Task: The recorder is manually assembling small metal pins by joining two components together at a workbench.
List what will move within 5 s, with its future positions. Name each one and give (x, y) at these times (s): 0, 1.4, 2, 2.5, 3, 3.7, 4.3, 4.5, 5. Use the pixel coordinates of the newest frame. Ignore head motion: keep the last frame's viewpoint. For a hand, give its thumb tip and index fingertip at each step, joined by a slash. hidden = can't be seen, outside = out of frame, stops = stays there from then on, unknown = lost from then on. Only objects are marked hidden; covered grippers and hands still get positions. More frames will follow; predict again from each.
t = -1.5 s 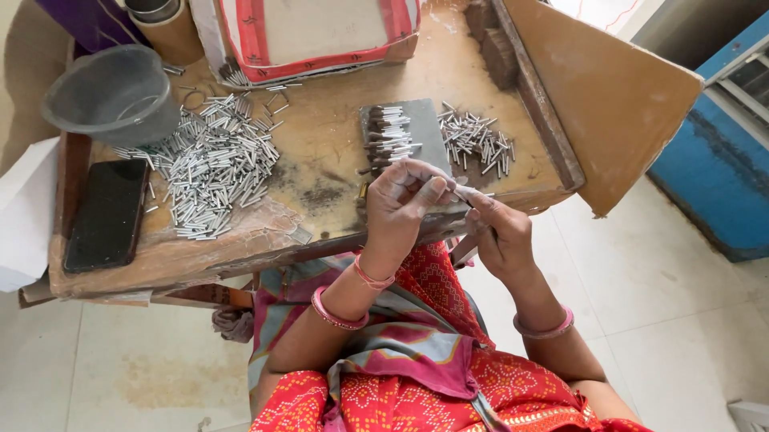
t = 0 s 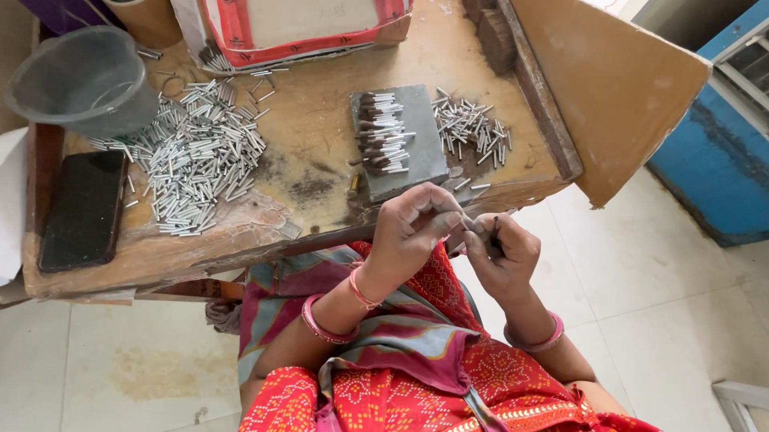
thin black pointed tool: (494, 239) (525, 211) (503, 195) (490, 222) (489, 231) (486, 237) (485, 235) (482, 237) (476, 238)
silver pin with brown bristles: (466, 221) (446, 205) hidden hidden hidden hidden hidden hidden hidden
silver pin with brown bristles: (463, 185) (463, 185) hidden hidden (468, 242) (469, 242) (470, 240) (467, 238) (464, 238)
left hand: (456, 219)/(457, 215) (446, 211)/(439, 209) (427, 175)/(431, 173) (471, 257)/(470, 246) (468, 247)/(462, 239) (471, 246)/(463, 241) (469, 246)/(463, 241) (463, 243)/(456, 239) (458, 242)/(454, 238)
right hand: (469, 232)/(479, 232) (502, 216)/(494, 216) (491, 203)/(497, 188) (479, 235)/(473, 234) (475, 244)/(470, 244) (473, 245)/(469, 246) (475, 244)/(468, 246) (469, 246)/(464, 247) (463, 246)/(457, 250)

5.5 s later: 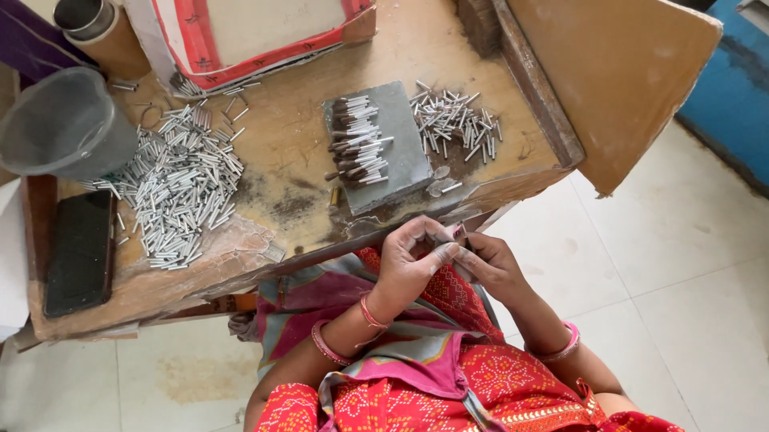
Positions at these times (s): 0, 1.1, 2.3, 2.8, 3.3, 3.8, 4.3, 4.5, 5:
thin black pointed tool: (466, 241) (479, 236) (472, 243) (479, 248) hidden hidden hidden (488, 256) (484, 254)
silver pin with brown bristles: (458, 245) (461, 244) (461, 244) (464, 251) (453, 241) (448, 239) (440, 235) (457, 239) (452, 237)
left hand: (454, 247)/(448, 243) (458, 250)/(452, 248) (456, 247)/(455, 246) (460, 259)/(462, 249) (443, 240)/(445, 238) (434, 233)/(431, 229) (424, 229)/(422, 223) (442, 240)/(445, 236) (441, 235)/(437, 228)
right hand: (459, 250)/(450, 255) (469, 243)/(464, 254) (464, 252)/(456, 257) (469, 256)/(463, 260) (469, 250)/(456, 235) (468, 256)/(453, 236) (461, 254)/(448, 234) (458, 248)/(461, 235) (456, 244)/(463, 239)

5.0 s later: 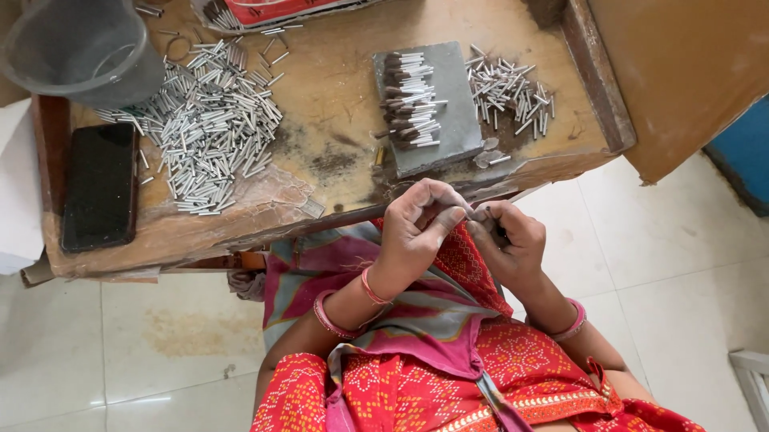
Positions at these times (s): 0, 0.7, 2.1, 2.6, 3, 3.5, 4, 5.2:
thin black pointed tool: (500, 234) (498, 237) (516, 190) (519, 221) (510, 228) (504, 232) (512, 237) (512, 241)
silver pin with brown bristles: (500, 160) (500, 160) (493, 175) (485, 180) (486, 195) (476, 205) (493, 218) (507, 221)
left hand: (462, 211)/(460, 202) (465, 214)/(458, 209) (477, 167)/(476, 164) (471, 167)/(470, 163) (475, 191)/(474, 183) (463, 194)/(467, 185) (482, 222)/(492, 211) (494, 227)/(496, 214)
right hand: (471, 222)/(480, 217) (473, 229)/(475, 222) (496, 178)/(495, 162) (504, 196)/(493, 176) (490, 206)/(485, 172) (480, 221)/(475, 207) (488, 223)/(487, 219) (489, 228)/(493, 232)

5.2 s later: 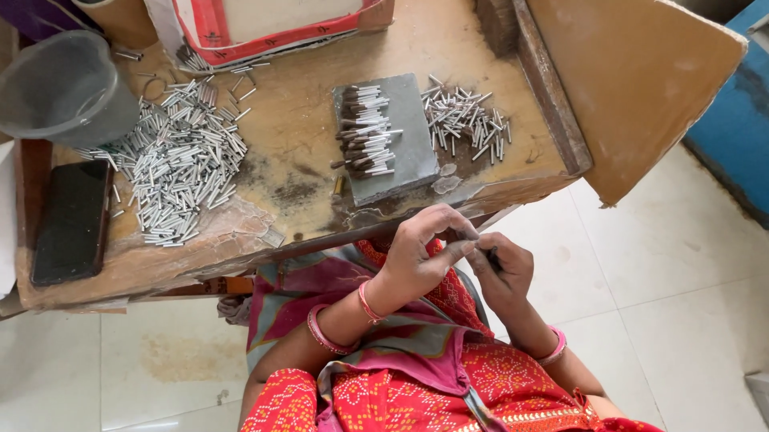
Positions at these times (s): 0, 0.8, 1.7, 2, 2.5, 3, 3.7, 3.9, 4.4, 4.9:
thin black pointed tool: (493, 259) (491, 259) (498, 258) (501, 255) (516, 236) (493, 166) (507, 165) (507, 175) (508, 199) (509, 222)
silver pin with brown bristles: (476, 241) (476, 240) (473, 237) (474, 240) (463, 220) (399, 126) hidden hidden hidden hidden
silver pin with brown bristles: hidden hidden hidden hidden hidden (477, 153) (478, 148) (477, 152) (466, 183) (483, 199)
left hand: (468, 246)/(469, 234) (472, 245)/(472, 235) (472, 242)/(460, 235) (468, 233)/(464, 228) (451, 219)/(454, 215) (398, 126)/(398, 122) (471, 137)/(472, 136) (463, 144)/(465, 141) (457, 173)/(457, 166) (473, 198)/(475, 194)
right hand: (470, 247)/(474, 251) (468, 252)/(470, 249) (471, 254)/(474, 243) (482, 246)/(477, 245) (494, 218)/(490, 217) (484, 158)/(494, 152) (488, 156)/(489, 144) (494, 170)/(483, 150) (486, 197)/(474, 179) (484, 212)/(485, 206)

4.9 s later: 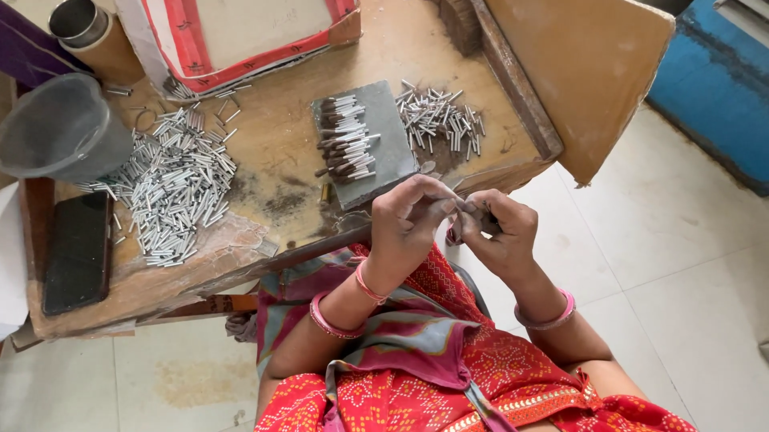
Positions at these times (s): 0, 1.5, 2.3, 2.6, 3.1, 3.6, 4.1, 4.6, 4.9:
thin black pointed tool: (489, 222) (567, 200) hidden hidden (483, 216) (482, 223) (488, 229) (476, 188) (482, 164)
silver pin with brown bristles: (460, 203) (384, 142) hidden hidden hidden hidden hidden hidden hidden
silver pin with brown bristles: hidden (494, 141) (444, 150) (441, 165) (456, 196) (453, 204) (456, 216) hidden hidden
silver pin with brown bristles: hidden hidden hidden hidden hidden hidden hidden (457, 174) (458, 153)
left hand: (450, 202)/(450, 198) (380, 146)/(375, 143) (433, 153)/(446, 133) (434, 163)/(432, 159) (441, 196)/(441, 188) (438, 197)/(437, 192) (453, 217)/(451, 208) (360, 140)/(360, 135) (452, 178)/(452, 165)
right hand: (464, 214)/(464, 209) (488, 150)/(502, 145) (465, 166)/(453, 148) (455, 183)/(446, 161) (457, 209)/(451, 194) (454, 216)/(458, 212) (461, 223)/(462, 219) (465, 181)/(472, 175) (465, 168)/(470, 162)

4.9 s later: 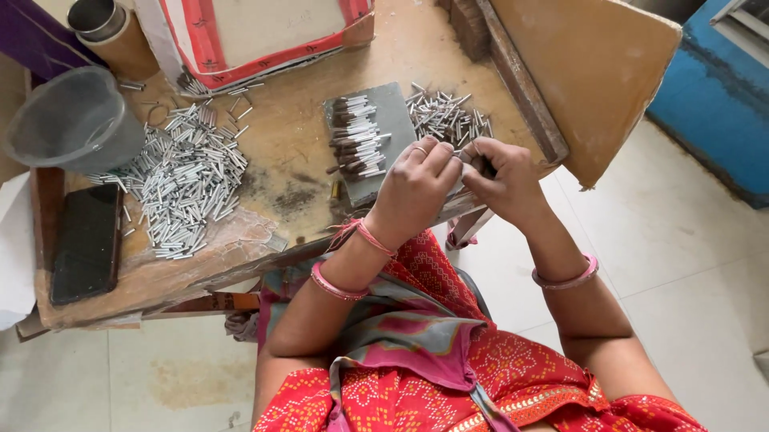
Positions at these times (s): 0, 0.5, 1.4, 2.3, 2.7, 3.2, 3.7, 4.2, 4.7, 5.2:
thin black pointed tool: (483, 166) (485, 185) (488, 221) (483, 230) (540, 197) (487, 166) (487, 164) (487, 181) (486, 199) (499, 211)
silver pin with brown bristles: (460, 154) (443, 166) (456, 204) (454, 214) (384, 145) hidden hidden hidden hidden hidden
silver pin with brown bristles: hidden hidden hidden (452, 166) (457, 174) (455, 162) (452, 158) (450, 148) (454, 170) (466, 191)
left hand: (454, 178)/(454, 165) (434, 165)/(433, 162) (445, 199)/(444, 196) (449, 211)/(442, 208) (382, 152)/(375, 151) (437, 176)/(452, 162) (436, 166)/(443, 155) (438, 140)/(438, 137) (446, 165)/(445, 161) (457, 195)/(459, 186)
right hand: (466, 169)/(471, 163) (459, 185)/(449, 165) (464, 215)/(462, 214) (461, 221)/(458, 221) (461, 174)/(460, 164) (467, 175)/(466, 170) (463, 155)/(463, 157) (468, 165)/(458, 148) (470, 182)/(460, 152) (472, 201)/(476, 197)

